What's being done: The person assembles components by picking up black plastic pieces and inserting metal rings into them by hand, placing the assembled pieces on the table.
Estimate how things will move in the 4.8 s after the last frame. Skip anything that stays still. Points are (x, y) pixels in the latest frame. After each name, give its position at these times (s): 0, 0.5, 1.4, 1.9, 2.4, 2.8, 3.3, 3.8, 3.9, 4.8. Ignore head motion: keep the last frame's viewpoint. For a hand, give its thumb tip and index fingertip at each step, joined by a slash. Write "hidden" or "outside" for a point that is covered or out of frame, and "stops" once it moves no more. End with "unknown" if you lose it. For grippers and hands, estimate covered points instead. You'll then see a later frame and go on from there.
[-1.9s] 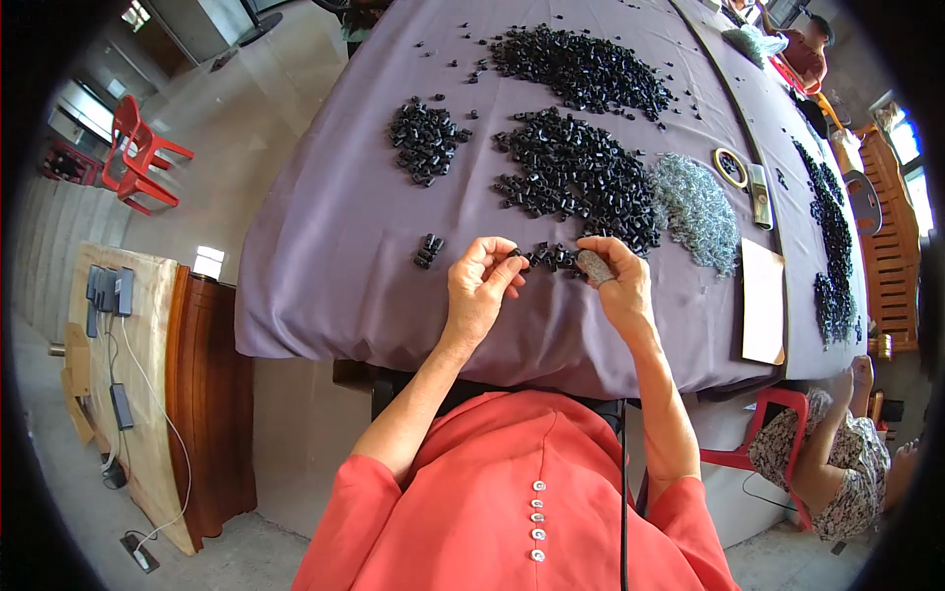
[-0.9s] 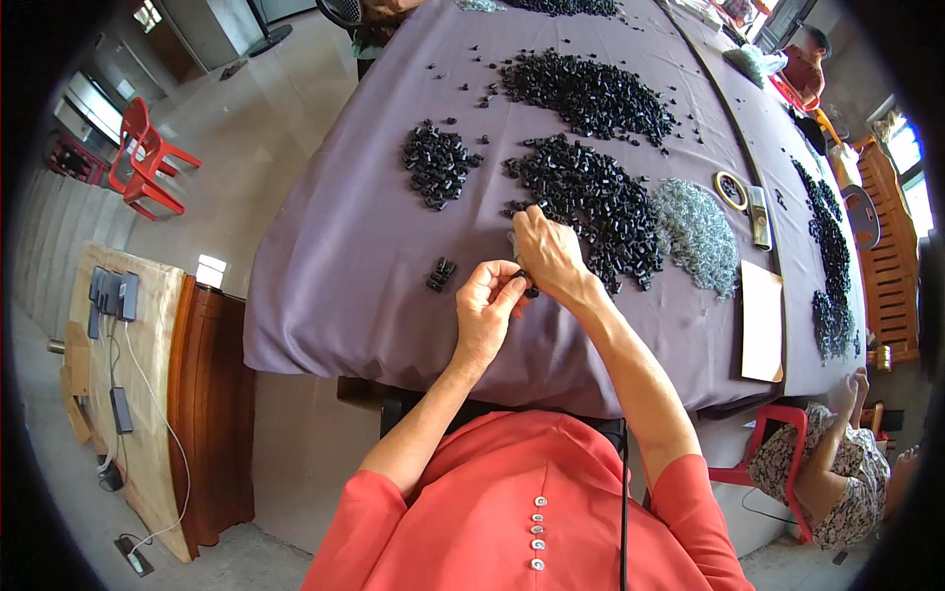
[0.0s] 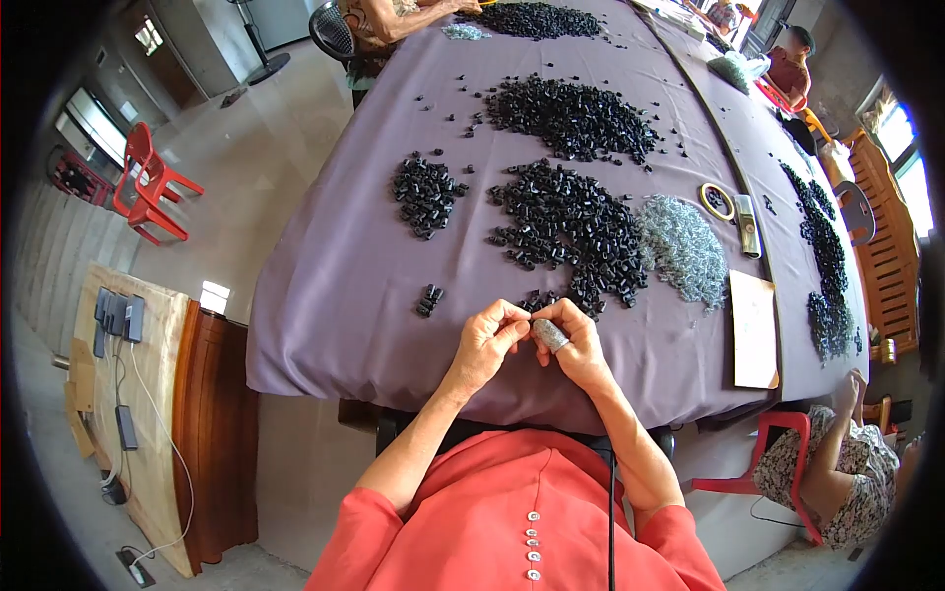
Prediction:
left hand: (527, 322)/(527, 321) (533, 329)/(531, 329) (535, 332)/(532, 337) (532, 326)/(532, 329) (534, 328)/(535, 327) (536, 331)/(534, 336) stops
right hand: (538, 326)/(536, 321) (543, 326)/(546, 327) (542, 337)/(548, 336) (541, 331)/(545, 330) (548, 332)/(550, 333) stops

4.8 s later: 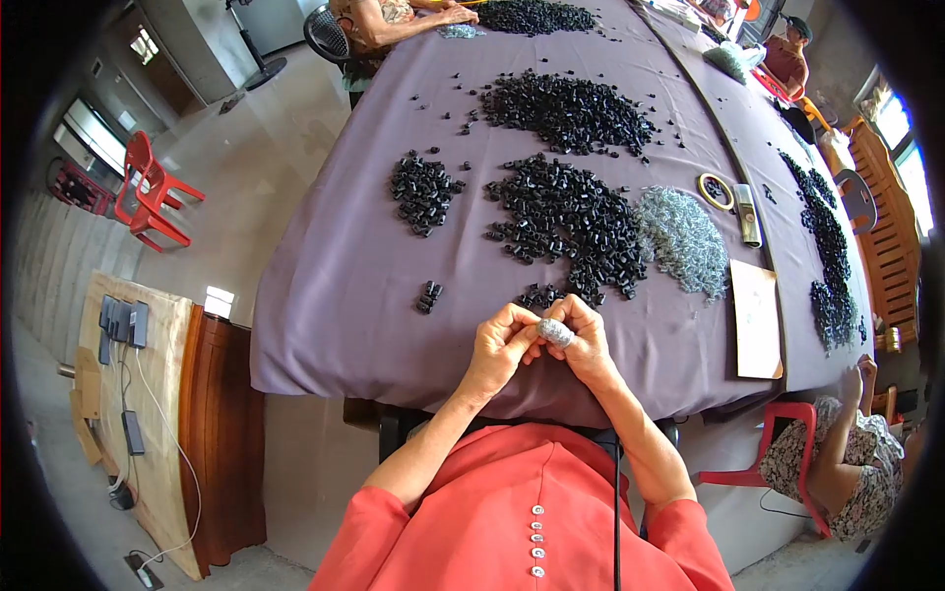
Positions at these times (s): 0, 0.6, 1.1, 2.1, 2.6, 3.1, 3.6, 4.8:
left hand: (537, 326)/(538, 327) (539, 324)/(537, 322) (537, 316)/(535, 312) (477, 312)/(469, 316) (459, 296)/(449, 302) (518, 313)/(507, 306) (527, 317)/(520, 306) (532, 312)/(535, 300)
right hand: (546, 321)/(554, 326) (541, 330)/(549, 327) (538, 332)/(536, 321) (675, 293)/(676, 287) (693, 314)/(696, 309) (694, 314)/(697, 309) (617, 322)/(615, 307) (611, 329)/(610, 315)

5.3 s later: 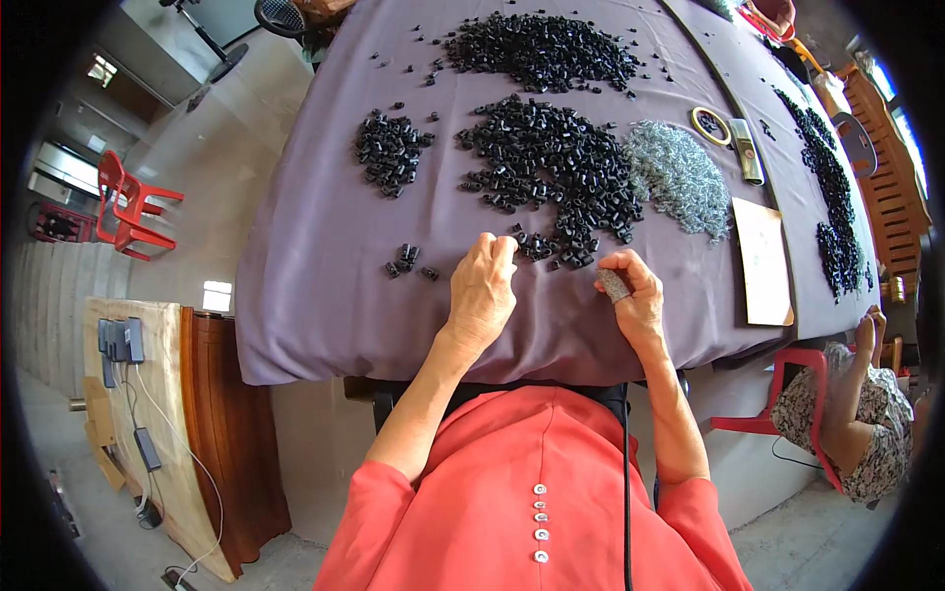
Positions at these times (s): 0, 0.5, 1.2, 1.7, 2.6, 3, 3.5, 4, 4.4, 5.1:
black plastic piece: hidden (514, 275) (525, 281) (533, 285) (518, 272) (520, 273) (529, 279) (536, 292) hidden hidden
left hand: (508, 266)/(508, 254) (516, 277)/(513, 267) (535, 285)/(530, 287) (523, 281)/(525, 284) (509, 270)/(512, 266) (511, 269)/(511, 265) (525, 278)/(524, 276) (533, 288)/(530, 289) (535, 294)/(530, 296) (540, 305)/(535, 307)
right hand: (607, 279)/(603, 266) (576, 294)/(576, 279) (548, 303)/(544, 283) (538, 291)/(539, 283) (522, 225)/(521, 216) (542, 277)/(539, 265) (540, 279)/(543, 280) (544, 291)/(550, 292) (544, 301)/(553, 297) (545, 314)/(558, 310)

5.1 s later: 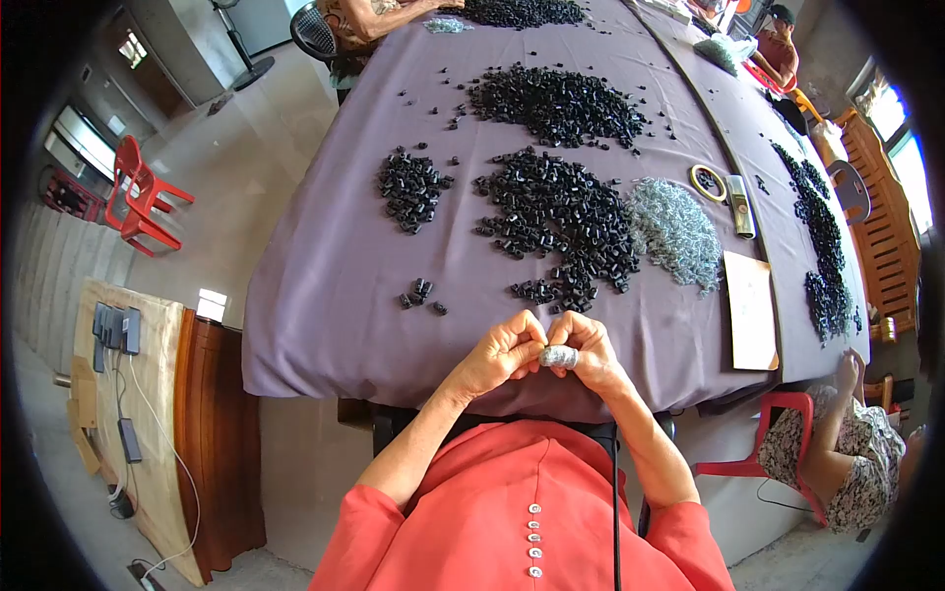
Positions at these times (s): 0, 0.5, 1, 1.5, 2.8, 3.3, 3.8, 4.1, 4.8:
black plastic piece: hidden hidden (543, 334) hidden (455, 302) stops
left hand: (543, 344)/(538, 345) (543, 339)/(537, 337) (537, 325)/(535, 319) (548, 336)/(542, 329) (471, 304)/(458, 289) (491, 306)/(485, 298) (571, 308)/(567, 304) (577, 304)/(571, 303) (563, 315)/(563, 316)
right hand: (547, 351)/(558, 349) (538, 347)/(553, 344) (535, 346)/(537, 331) (542, 352)/(541, 328) (663, 282)/(661, 273) (656, 293)/(658, 284) (641, 305)/(643, 295) (643, 308)/(641, 295) (575, 343)/(573, 328)

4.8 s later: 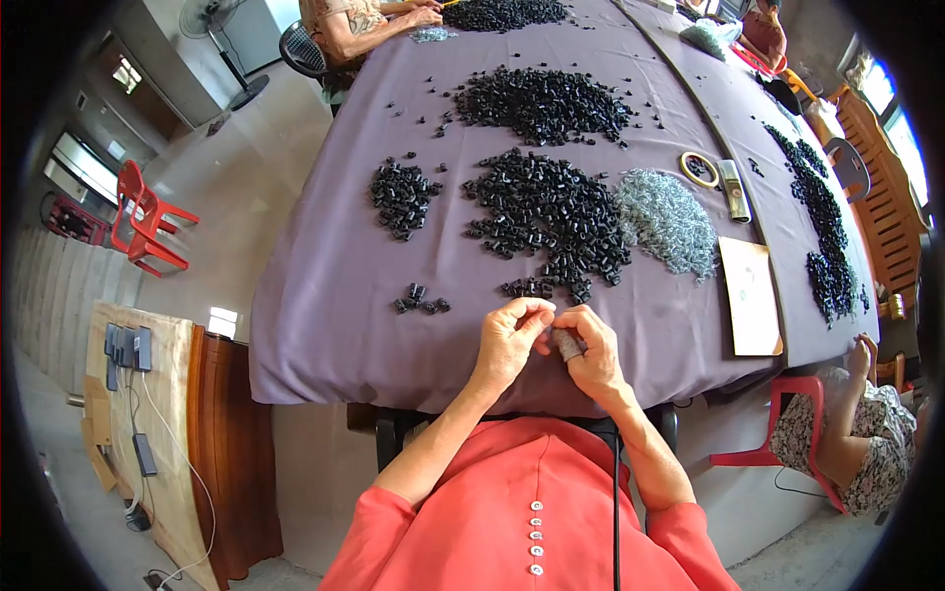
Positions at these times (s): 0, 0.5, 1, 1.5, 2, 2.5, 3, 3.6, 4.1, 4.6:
black plastic piece: hidden (543, 327) (543, 330) (550, 337) (517, 322) (511, 310) hidden hidden (519, 314) (516, 318)
left hand: (550, 310)/(551, 311) (544, 333)/(546, 320) (541, 335)/(539, 316) (539, 343)/(547, 318) (516, 327)/(516, 321) (508, 316)/(513, 308) stops
right hand: (566, 338)/(561, 323) (557, 338)/(559, 323) (558, 338)/(561, 320) (552, 344)/(557, 325) (550, 311)/(553, 302) (560, 317)/(558, 303) (546, 305)/(539, 289) (555, 317)/(550, 301) (540, 317)/(532, 306) (522, 314)/(525, 316)

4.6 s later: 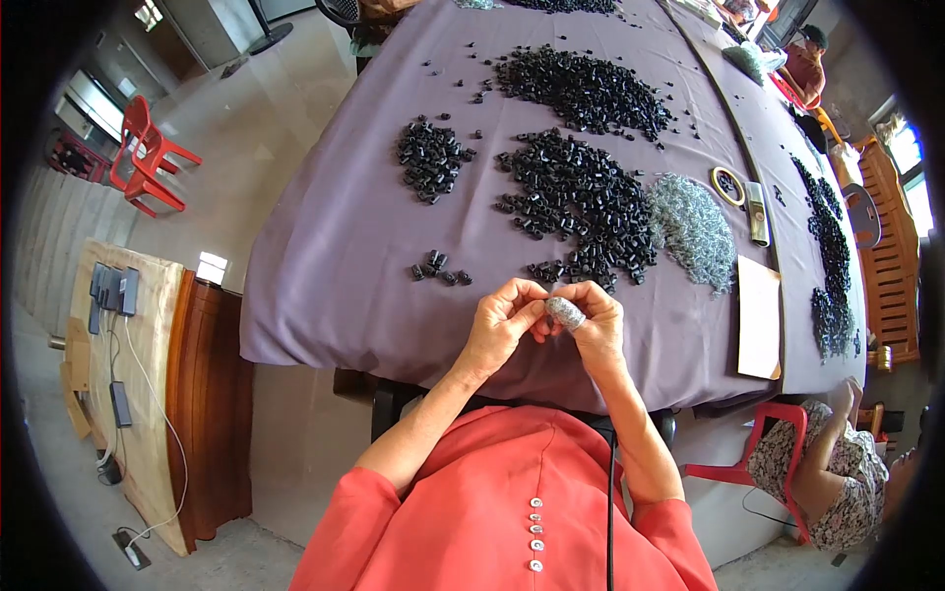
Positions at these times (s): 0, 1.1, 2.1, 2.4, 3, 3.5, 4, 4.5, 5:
black plastic piece: (545, 303) hidden hidden hidden hidden hidden hidden (473, 271) (470, 261)
left hand: (542, 300)/(546, 299) (547, 311)/(545, 314) (560, 332)/(554, 334) (552, 315)/(546, 303) (552, 311)/(549, 302) (537, 296)/(530, 301) (483, 261)/(467, 265) (486, 270)/(472, 264) (546, 280)/(541, 277)
right hand: (552, 300)/(555, 302) (554, 314)/(562, 314) (558, 333)/(573, 333) (548, 328)/(547, 318) (551, 323)/(545, 316) (619, 310)/(620, 296) (674, 271)/(678, 266) (661, 290)/(665, 285) (665, 300)/(666, 289)

